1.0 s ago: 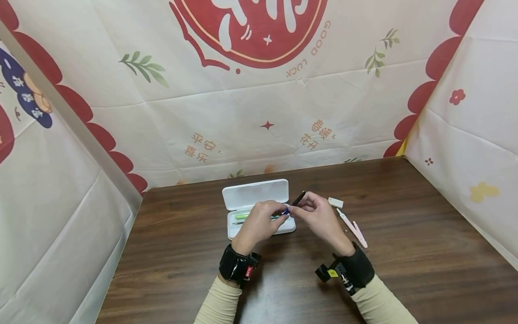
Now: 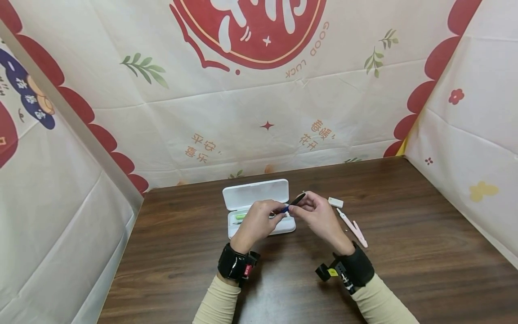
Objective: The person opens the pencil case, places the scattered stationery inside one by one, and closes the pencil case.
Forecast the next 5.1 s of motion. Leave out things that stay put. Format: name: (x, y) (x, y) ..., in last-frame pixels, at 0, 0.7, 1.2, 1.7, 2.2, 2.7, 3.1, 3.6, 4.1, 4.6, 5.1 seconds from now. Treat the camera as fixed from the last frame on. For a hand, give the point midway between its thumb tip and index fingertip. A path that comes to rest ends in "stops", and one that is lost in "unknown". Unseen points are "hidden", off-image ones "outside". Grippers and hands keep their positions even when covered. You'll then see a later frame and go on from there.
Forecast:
blue and black pen: (287, 208) (284, 207) (278, 207) (270, 207) (266, 209) (266, 208) (266, 210) (267, 212) (267, 214) stops
left hand: (295, 212) (288, 214) (281, 213) (274, 213) (270, 214) (269, 214) (268, 214) stops
right hand: (300, 206) (303, 205) (305, 203) (308, 202) stops

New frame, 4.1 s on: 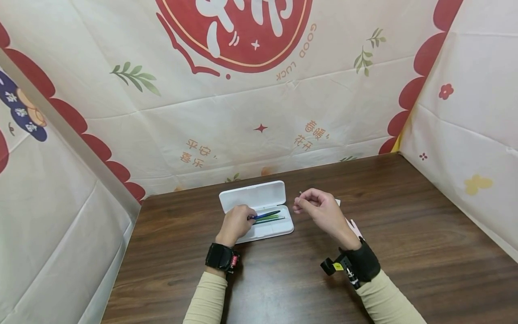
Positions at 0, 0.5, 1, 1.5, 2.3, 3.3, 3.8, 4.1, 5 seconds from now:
right hand: (305, 201) (305, 201) (305, 202) (304, 202) (307, 204) (320, 200) (323, 207) (323, 210) (322, 218)

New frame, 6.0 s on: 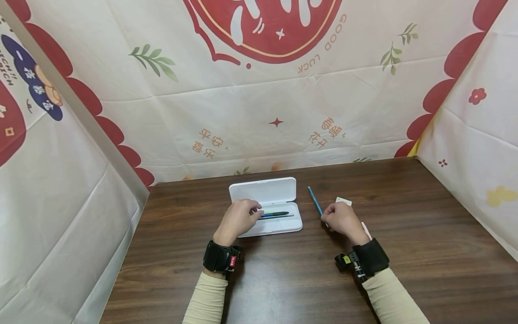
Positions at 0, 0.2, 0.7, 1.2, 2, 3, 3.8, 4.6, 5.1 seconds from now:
teal pencil: (318, 206) (317, 203) (316, 194) (316, 193) (315, 193) (303, 196) (297, 199) (286, 204) (284, 204)
left hand: (270, 212) (271, 213) (273, 214) (272, 214) (272, 213) (278, 213) (283, 212) (288, 207) (290, 207)
right hand: (332, 218) (332, 215) (329, 209) (328, 207) (326, 208) (316, 212) (310, 215) (300, 221) (298, 222)

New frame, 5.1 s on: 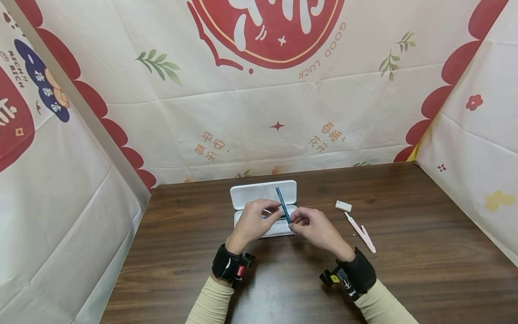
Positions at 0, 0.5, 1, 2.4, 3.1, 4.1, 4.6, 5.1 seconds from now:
teal pencil: (284, 206) (282, 207) (283, 206) (277, 202) (264, 196) (261, 199) (261, 201) (262, 204)
left hand: (290, 209) (292, 210) (295, 210) (289, 204) (276, 198) (271, 201) (270, 204) (271, 207)
right hand: (298, 224) (295, 224) (295, 224) (298, 220) (303, 216) (308, 212) stops

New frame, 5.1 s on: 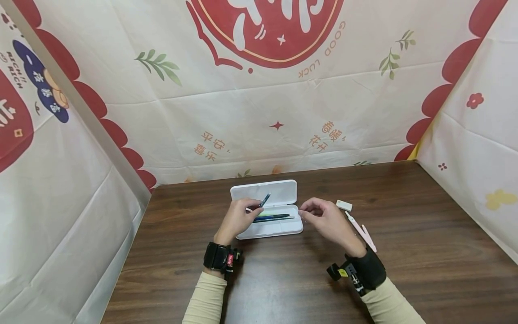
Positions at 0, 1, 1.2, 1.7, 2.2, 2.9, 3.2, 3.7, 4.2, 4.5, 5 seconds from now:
teal pencil: (262, 203) (263, 209) (263, 209) (267, 213) (268, 215) (271, 218) stops
left hand: (271, 207) (272, 211) (273, 212) (275, 215) stops
right hand: (309, 212) (308, 213) (308, 213) (308, 213) (308, 212) (308, 213) (309, 213) (312, 212) (321, 210) (328, 209) (340, 210)

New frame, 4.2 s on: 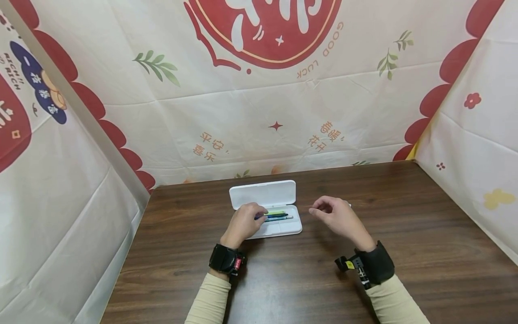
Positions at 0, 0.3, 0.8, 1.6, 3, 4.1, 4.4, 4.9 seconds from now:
pink and white drawing compass: (361, 232) (361, 232) (361, 232) (361, 232) (357, 230) (349, 228) (346, 226) (344, 225)
right hand: (320, 211) (327, 209) (339, 210) (356, 216) (358, 224) (351, 218) (350, 216) (349, 215)

